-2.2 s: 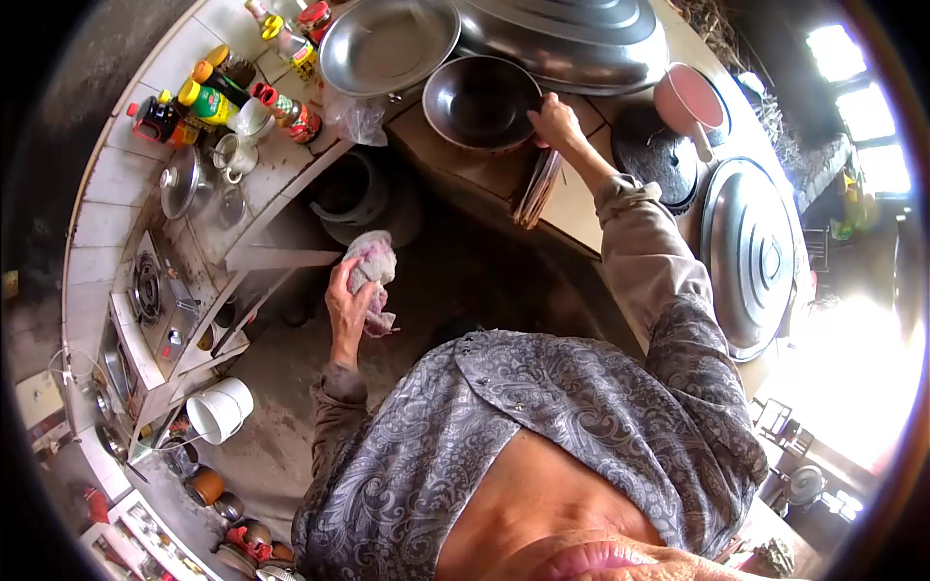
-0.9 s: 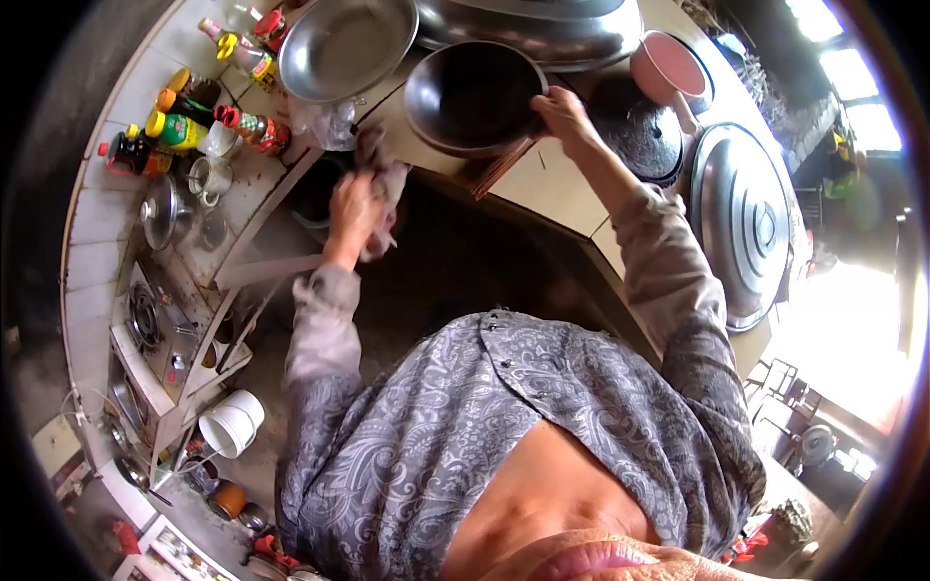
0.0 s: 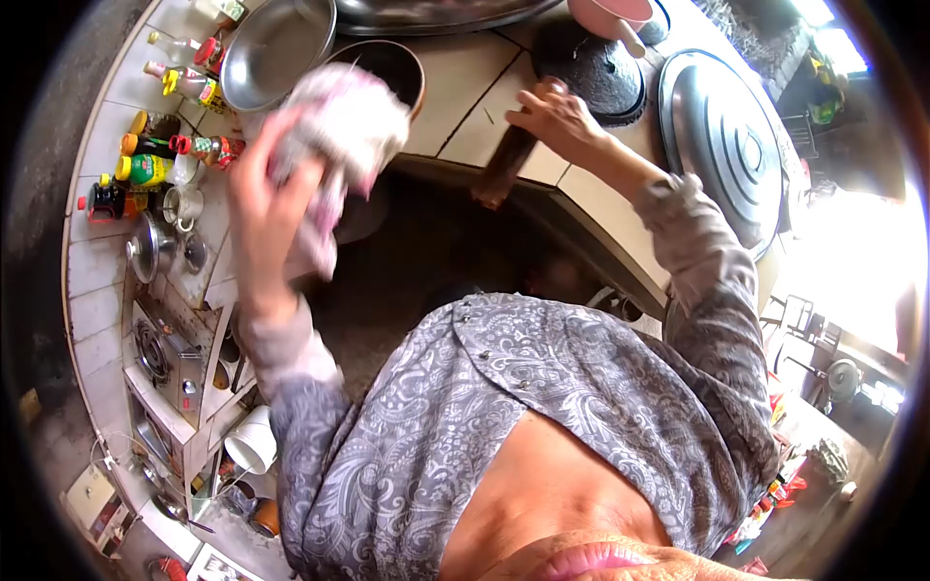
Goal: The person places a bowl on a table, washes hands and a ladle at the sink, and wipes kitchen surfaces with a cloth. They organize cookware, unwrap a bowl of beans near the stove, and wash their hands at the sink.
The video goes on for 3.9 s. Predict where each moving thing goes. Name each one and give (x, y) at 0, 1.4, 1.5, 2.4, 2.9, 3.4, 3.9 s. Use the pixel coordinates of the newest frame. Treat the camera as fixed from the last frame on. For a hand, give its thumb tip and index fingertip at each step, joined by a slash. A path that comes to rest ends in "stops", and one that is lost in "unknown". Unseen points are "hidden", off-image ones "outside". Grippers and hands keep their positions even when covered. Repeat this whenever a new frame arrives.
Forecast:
pink and white cloth: (337, 138) (610, 189) (580, 146) (760, 366) (790, 279) (737, 433) (742, 409)
bundle of brown chopsticks: (511, 151) (474, 109) stops
pressure cooker lid with red knob: hidden (714, 320) (713, 321) (734, 425) (682, 478) (666, 489) (569, 546)
left hand: (319, 154)/(311, 111) (583, 184)/(591, 153) (565, 137)/(566, 106) (721, 353)/(740, 337) (780, 266)/(788, 249) (711, 396)/(718, 403) (714, 410)/(716, 410)
right hand: (536, 123)/(512, 113) (709, 323)/(735, 310) (708, 332)/(737, 314) (728, 435)/(745, 429) (680, 486)/(692, 487) (660, 496)/(672, 500) (563, 544)/(571, 554)

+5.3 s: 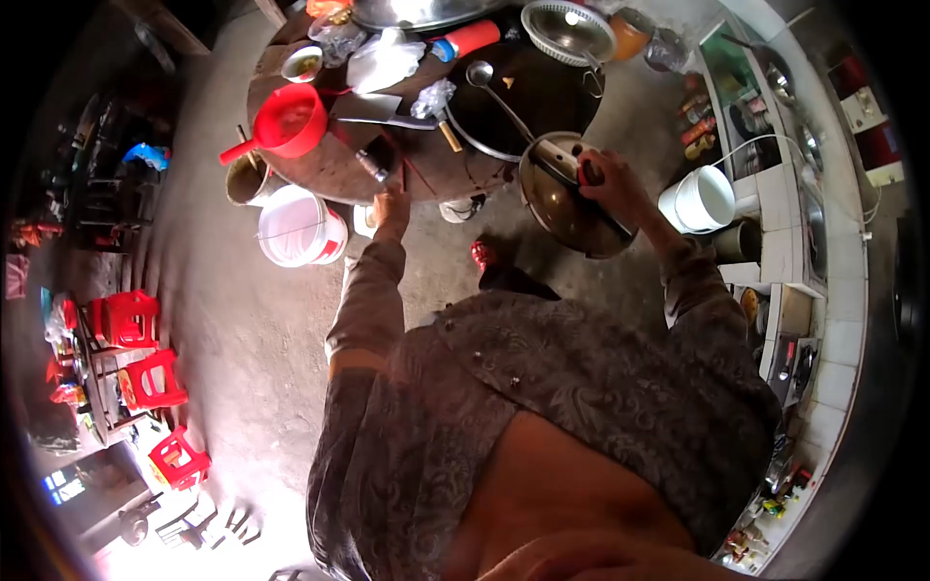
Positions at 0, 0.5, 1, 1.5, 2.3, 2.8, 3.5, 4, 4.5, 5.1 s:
pressure cooker lid with red knob: (577, 193) (569, 99) (538, 84) (531, 80) hidden hidden hidden hidden hidden hidden
left hand: (404, 190)/(399, 187) (410, 175)/(403, 178) (400, 173)/(397, 180) (415, 175)/(405, 178) (445, 513)/(444, 513) outside outside outside outside outside
right hand: (587, 189)/(586, 161) (572, 96)/(569, 76) (535, 83)/(535, 64) (540, 109)/(533, 97) (358, 372)/(358, 369) (306, 536)/(308, 532) outside outside outside outside

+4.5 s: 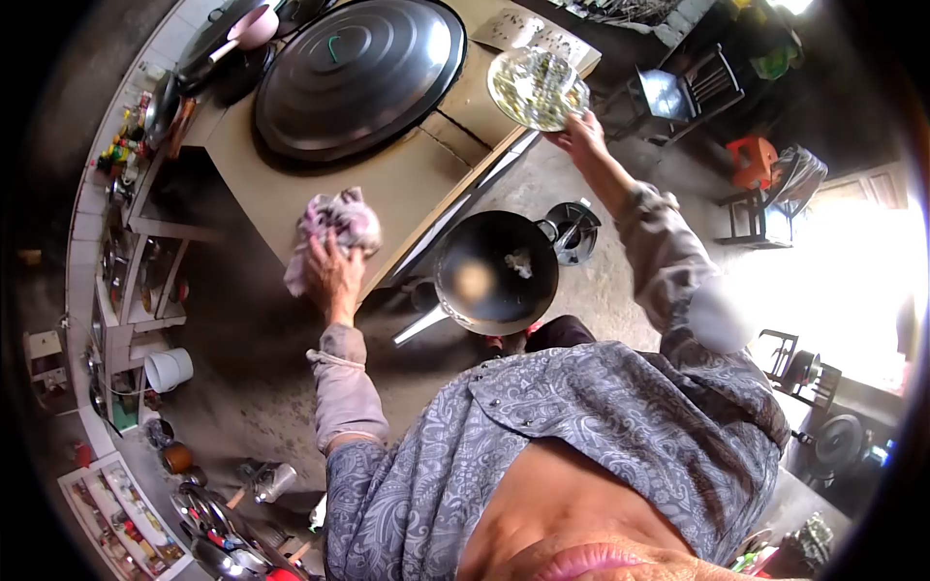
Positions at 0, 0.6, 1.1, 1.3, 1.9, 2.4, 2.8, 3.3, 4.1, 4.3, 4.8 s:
pink and white cloth: (334, 235) (488, 97) (497, 124) (585, 227) (574, 217) (487, 114) (476, 125) (476, 125) (477, 124) stops
white bowl of green beans: (536, 89) (659, 155) (606, 97) (479, 129) (390, 199) stops
clear plastic wrap: (536, 86) (659, 150) (606, 93) (478, 127) (389, 195) stops
brown sticky fly paper: (538, 38) (538, 38) (538, 38) (538, 38) (538, 38) (538, 38) (538, 38) (538, 43) (522, 49) (522, 48) (535, 37)
left hand: (360, 248)/(335, 228) (514, 100)/(489, 73) (538, 121)/(544, 107) (577, 222)/(588, 200) (572, 235)/(571, 199) (508, 122)/(490, 95) (494, 134)/(479, 103) (495, 133)/(476, 105) (498, 130)/(479, 104) (498, 131)/(479, 104) (515, 118)/(482, 101)
right hand: (566, 113)/(565, 107) (691, 167)/(683, 155) (648, 94)/(633, 86) (524, 113)/(508, 101) (484, 142)/(464, 138) (595, 37)/(586, 39) (593, 48)/(587, 50) (590, 50)/(585, 50) (559, 34)/(559, 39) (553, 31)/(557, 35) (555, 14)/(561, 14)

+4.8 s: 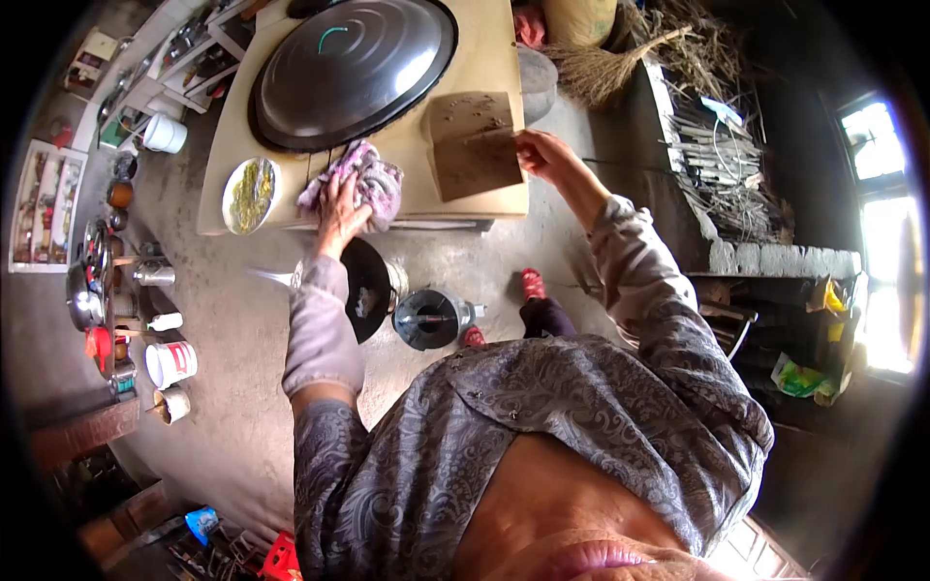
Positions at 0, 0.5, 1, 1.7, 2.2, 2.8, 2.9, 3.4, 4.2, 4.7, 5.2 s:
pink and white cloth: (357, 184) (510, 51) outside (528, 12) (543, 197) (411, 125) (436, 136) (531, 241) (375, 167) (405, 187) (385, 201)
brown sticky fly paper: (475, 144) (636, 94) (670, 86) (671, 90) (653, 130) (625, 94) (596, 74) (473, 122) (473, 95) stops
left hand: (365, 206)/(354, 172) (513, 79)/(491, 59) outside (528, 39)/(529, 30) (532, 225)/(538, 210) (412, 158)/(402, 143) (452, 164)/(435, 147) (537, 253)/(534, 236) (408, 168)/(376, 153) (392, 282)/(378, 267) (363, 337)/(358, 326)
right hand: (517, 135)/(523, 139) (663, 75)/(666, 78) (704, 92)/(702, 95) (703, 90)/(703, 94) (687, 106)/(684, 109) (648, 42)/(645, 44) (627, 21)/(624, 23) (516, 115)/(515, 117) (476, 134)/(464, 121) (419, 166)/(403, 158) (277, 181)/(277, 185)

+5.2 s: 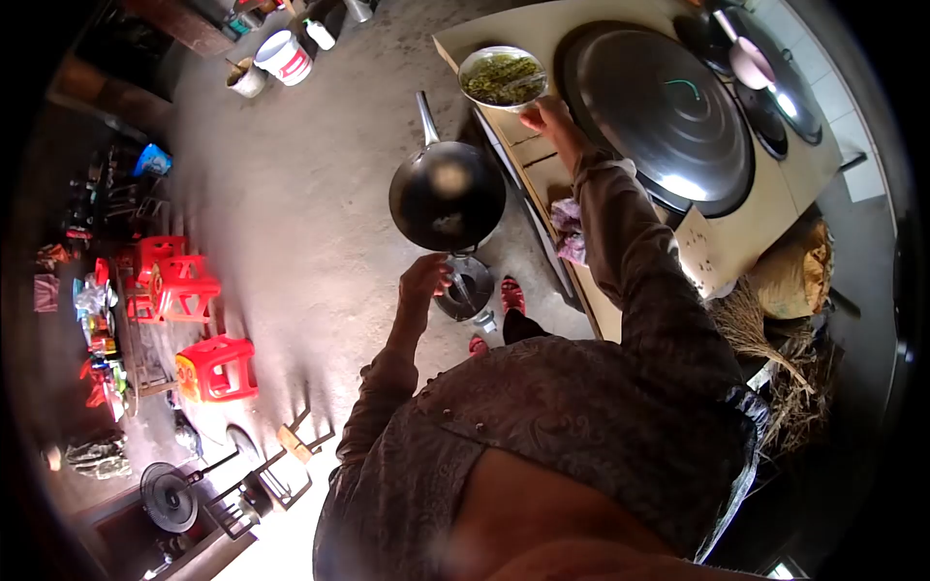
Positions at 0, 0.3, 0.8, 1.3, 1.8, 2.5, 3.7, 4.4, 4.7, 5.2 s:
pink and white cloth: (570, 229) (570, 229) (570, 229) (570, 229) (570, 229) (570, 229) (570, 229) (570, 229) (605, 235) (521, 107)
white bowl of green beans: (503, 78) (501, 76) (450, 158) (392, 249) (373, 250) (381, 259) (363, 252) (529, 148) (663, 161) (687, 210)
clear plastic wrap: (503, 77) (501, 75) (450, 156) (392, 247) (374, 248) (381, 257) (386, 269) (573, 202) (682, 228) (696, 248)
left hand: (439, 269)/(444, 257) (428, 248)/(433, 233) (431, 205)/(428, 181) (347, 269)/(361, 258) (332, 283)/(345, 277) (330, 278)/(345, 268) (424, 270)/(426, 248) (529, 324)/(553, 302) (613, 274)/(639, 249) (516, 119)/(521, 100)
right hand: (532, 99)/(529, 100) (528, 92)/(524, 89) (508, 165)/(497, 157) (441, 244)/(429, 233) (421, 237)/(410, 219) (427, 232)/(416, 214) (408, 248)/(400, 224) (581, 192)/(574, 177) (693, 228)/(691, 209) (708, 265)/(708, 247)

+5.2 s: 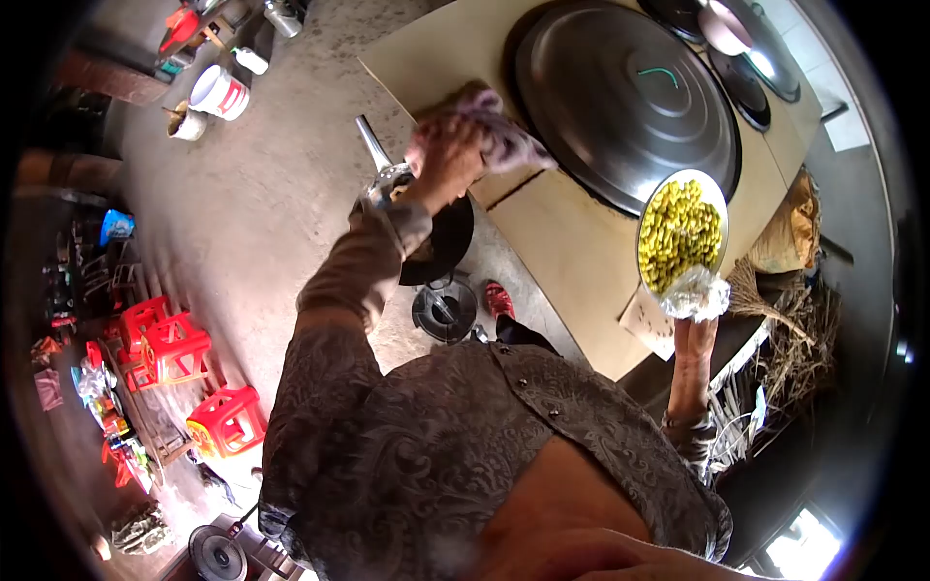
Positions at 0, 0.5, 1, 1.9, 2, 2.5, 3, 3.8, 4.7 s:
pink and white cloth: (480, 134) (382, 42) (448, 65) stops
white bowl of green beans: (682, 235) (623, 265) (568, 253) (556, 252) (554, 244) (560, 229) stops
clear plastic wrap: (695, 295) (650, 306) (606, 297) (675, 296) (683, 296) (635, 286) (451, 368) (406, 434) (571, 394)
left hand: (476, 152)/(478, 128) (392, 42)/(390, 31) (502, 111)/(502, 110) (512, 262)/(519, 242) (510, 255)/(518, 239) (582, 325)/(596, 301) (420, 388)/(431, 360) (400, 441)/(391, 426) (578, 412)/(581, 394)
right hand: (706, 301)/(706, 276) (652, 321)/(662, 298) (603, 312)/(618, 284) (687, 300)/(675, 279) (695, 300)/(684, 282) (647, 296)/(625, 275) (492, 344)/(470, 326) (427, 435)/(394, 428) (574, 393)/(578, 375)

